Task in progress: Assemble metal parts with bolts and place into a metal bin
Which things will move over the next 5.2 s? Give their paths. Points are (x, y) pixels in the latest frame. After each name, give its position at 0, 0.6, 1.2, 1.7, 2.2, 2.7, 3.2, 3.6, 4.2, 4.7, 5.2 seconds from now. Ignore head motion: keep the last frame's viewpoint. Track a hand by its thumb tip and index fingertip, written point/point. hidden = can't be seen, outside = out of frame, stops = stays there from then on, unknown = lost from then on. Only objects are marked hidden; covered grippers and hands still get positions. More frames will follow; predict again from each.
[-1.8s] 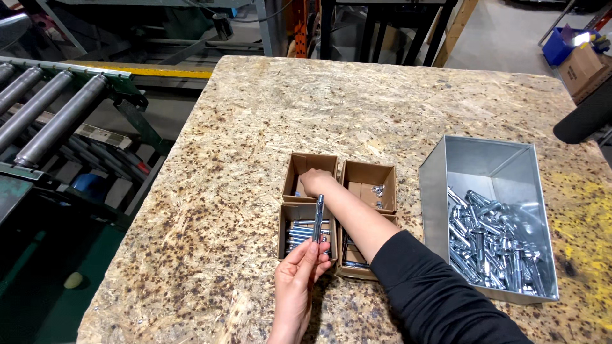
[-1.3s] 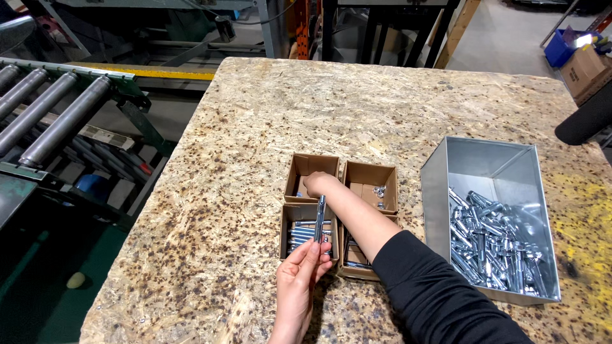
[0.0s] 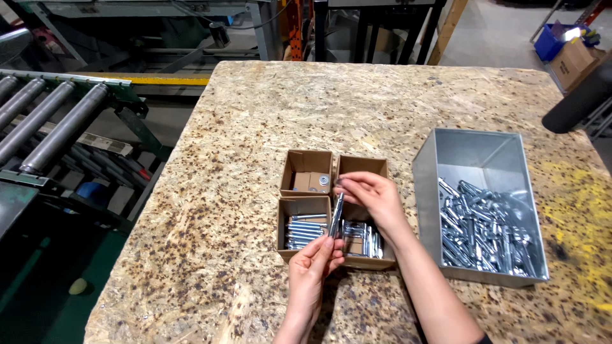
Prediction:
metal bolt with sleeve: (336, 216) (345, 225) (339, 221) (337, 218) (337, 218) (350, 222) (374, 233) (373, 236) (377, 233) (378, 236) (381, 242)
small metal washer: (338, 186) (349, 207) (344, 202) (342, 200) (342, 200) (359, 205) hidden hidden hidden hidden hidden
small metal nut: hidden hidden hidden hidden hidden (365, 189) (390, 219) (390, 223) (397, 220) (399, 223) (404, 234)
left hand: (331, 243)/(335, 234) (342, 251)/(348, 238) (333, 248)/(337, 234) (332, 245)/(335, 232) (331, 245)/(335, 232) (340, 249)/(344, 236) (358, 254)/(361, 241) stops
right hand: (344, 186)/(340, 176) (365, 212)/(358, 198) (353, 193)/(348, 186) (349, 192)/(347, 196) (349, 191)/(347, 196) (367, 196)/(361, 183) (400, 224)/(387, 216) (394, 227)/(387, 217) (404, 228)/(389, 215) (410, 217)/(398, 221) (408, 231)/(400, 234)

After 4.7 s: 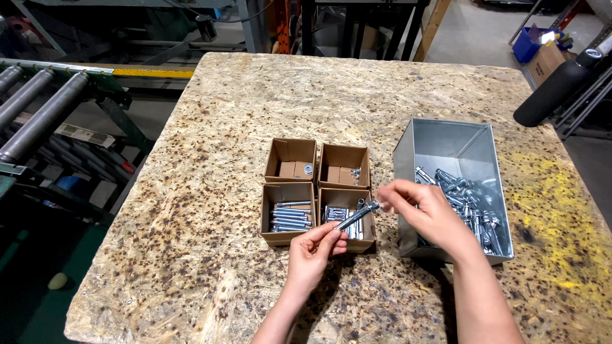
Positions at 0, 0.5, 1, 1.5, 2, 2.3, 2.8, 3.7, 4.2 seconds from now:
metal bolt with sleeve: (356, 217) (358, 221) (358, 224) (357, 222) (361, 221) (374, 212) (447, 197) hidden hidden
small metal nut: (375, 204) (379, 213) (377, 217) (376, 214) (379, 212) (392, 199) hidden hidden hidden
left hand: (338, 236)/(341, 222) (339, 236)/(342, 223) (339, 236)/(342, 224) (339, 236)/(342, 223) (343, 238)/(346, 224) (356, 234)/(360, 220) (294, 216)/(295, 201) (291, 204)/(293, 207) (293, 208)/(296, 207)
right hand: (383, 195)/(374, 201) (382, 209)/(375, 213) (376, 213)/(364, 209) (375, 207)/(400, 241) (382, 207)/(381, 228) (377, 211)/(366, 204) (443, 201)/(454, 203) (435, 199)/(437, 195) (408, 206)/(407, 200)

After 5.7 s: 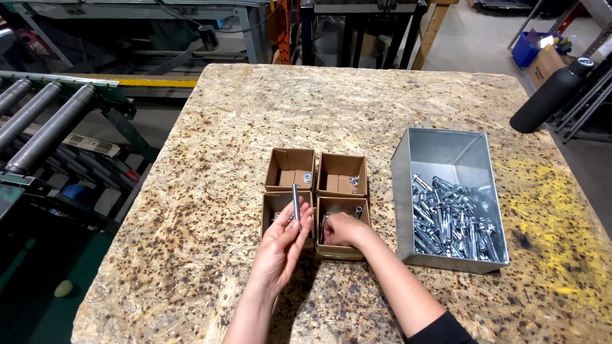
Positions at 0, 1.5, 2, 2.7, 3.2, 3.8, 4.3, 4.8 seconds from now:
metal bolt: (295, 204) (344, 220) (352, 207) (309, 208) (299, 209) (303, 209) (305, 203) (339, 217)
metal sleeve: hidden (361, 199) (385, 179) (309, 208) (299, 209) (303, 209) (305, 203) (339, 217)
small metal washer: hidden hidden hidden hidden hidden hidden (297, 165) (351, 197)
left hand: (300, 226)/(299, 200) (329, 234)/(337, 225) (335, 219)/(346, 210) (294, 224)/(305, 217) (284, 228)/(296, 216) (286, 226)/(297, 215) (292, 223)/(299, 211) (324, 230)/(332, 218)
right hand: (331, 242)/(332, 243) (365, 202)/(361, 188) (391, 178)/(385, 172) (303, 157)/(296, 152) (290, 183)/(288, 181) (295, 179)/(293, 178) (296, 162)/(294, 156) (354, 199)/(351, 191)

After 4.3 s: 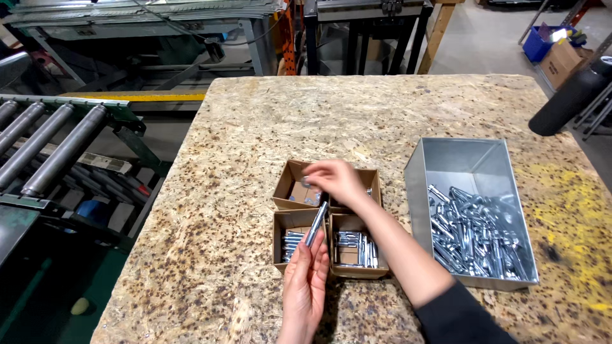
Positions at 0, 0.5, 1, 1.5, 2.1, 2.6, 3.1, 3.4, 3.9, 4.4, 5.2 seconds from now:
metal bolt: (317, 224) (352, 237) (340, 235) (336, 233) (338, 232) (336, 231) (342, 233) (359, 241) stops
metal sleeve: (317, 224) (352, 237) (340, 235) (336, 233) (338, 232) (336, 231) (342, 233) (359, 241) stops
small metal washer: (306, 183) (365, 218) (348, 220) (345, 218) (348, 218) (346, 217) (352, 220) (372, 229) hidden hidden hidden
small metal nut: hidden hidden hidden hidden hidden hidden (365, 198) (375, 226) (375, 232) stops
left hand: (303, 246)/(310, 231) (337, 253)/(345, 237) (325, 252)/(337, 242) (319, 249)/(331, 238) (320, 246)/(334, 236) (319, 246)/(331, 236) (325, 249)/(336, 236) (339, 253)/(350, 240) stops
right hand: (306, 180)/(303, 173) (368, 220)/(365, 212) (369, 202)/(366, 194) (340, 205)/(340, 201) (337, 206)/(339, 201) (337, 205)/(338, 201) (368, 208)/(362, 194) (384, 237)/(375, 224) (381, 235)/(369, 225) (391, 225)/(388, 246) (387, 244)/(377, 231)

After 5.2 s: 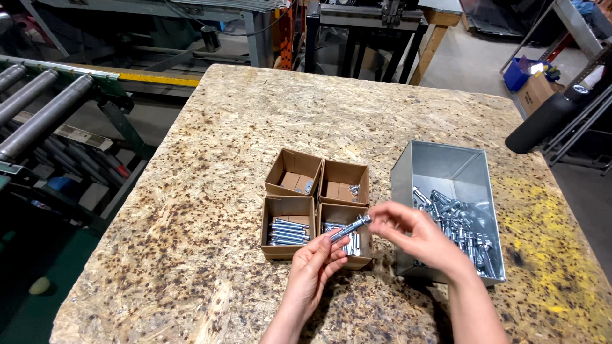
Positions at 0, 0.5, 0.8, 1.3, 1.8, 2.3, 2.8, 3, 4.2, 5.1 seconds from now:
metal bolt: (349, 228) (347, 229) (352, 231) (350, 225) (439, 204) hidden hidden hidden hidden hidden
metal sleeve: (349, 228) (347, 229) (352, 231) (350, 225) (439, 204) hidden hidden hidden hidden hidden
left hand: (329, 240)/(339, 229) (327, 240)/(338, 229) (332, 241)/(341, 229) (334, 242)/(340, 226) (301, 225)/(299, 210) (291, 238)/(293, 230) (292, 233)/(294, 230) (290, 240)/(297, 236) (298, 233)/(302, 230) (313, 222)/(318, 206)
right hand: (374, 231)/(365, 219) (378, 230)/(368, 212) (375, 221)/(368, 222) (359, 231)/(355, 208) (427, 209)/(435, 200) (423, 226)/(441, 215) (419, 214)/(425, 207) (394, 216)/(396, 207) (332, 246)/(330, 225) (344, 237)/(340, 238)

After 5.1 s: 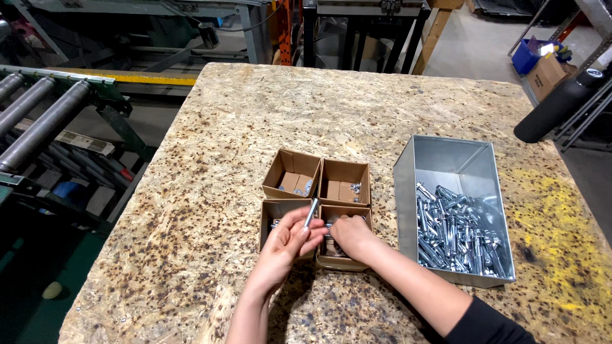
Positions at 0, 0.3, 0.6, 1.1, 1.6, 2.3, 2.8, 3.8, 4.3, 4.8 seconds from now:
metal bolt: (311, 214) (323, 221) (343, 226) (346, 223) (336, 228) (321, 215) (322, 224) (318, 222) (321, 216) (337, 219)
metal sleeve: hidden (351, 203) (365, 200) (371, 202) (344, 222) (323, 213) (324, 223) (320, 221) (322, 215) (338, 218)
small metal washer: hidden hidden hidden hidden hidden hidden hidden hidden (308, 170) (352, 201)
left hand: (308, 229)/(313, 211) (316, 234)/(321, 222) (334, 238)/(338, 227) (334, 238)/(339, 226) (330, 240)/(336, 218) (301, 232)/(311, 218) (302, 235)/(313, 225) (298, 233)/(310, 222) (302, 232)/(311, 218) (320, 238)/(326, 222)
right hand: (345, 238)/(340, 238) (350, 205)/(347, 201) (365, 203)/(360, 194) (374, 203)/(367, 194) (341, 228)/(338, 218) (299, 170)/(295, 167) (284, 194)/(281, 188) (294, 184)/(288, 182) (308, 172)/(306, 164) (355, 216)/(356, 203)

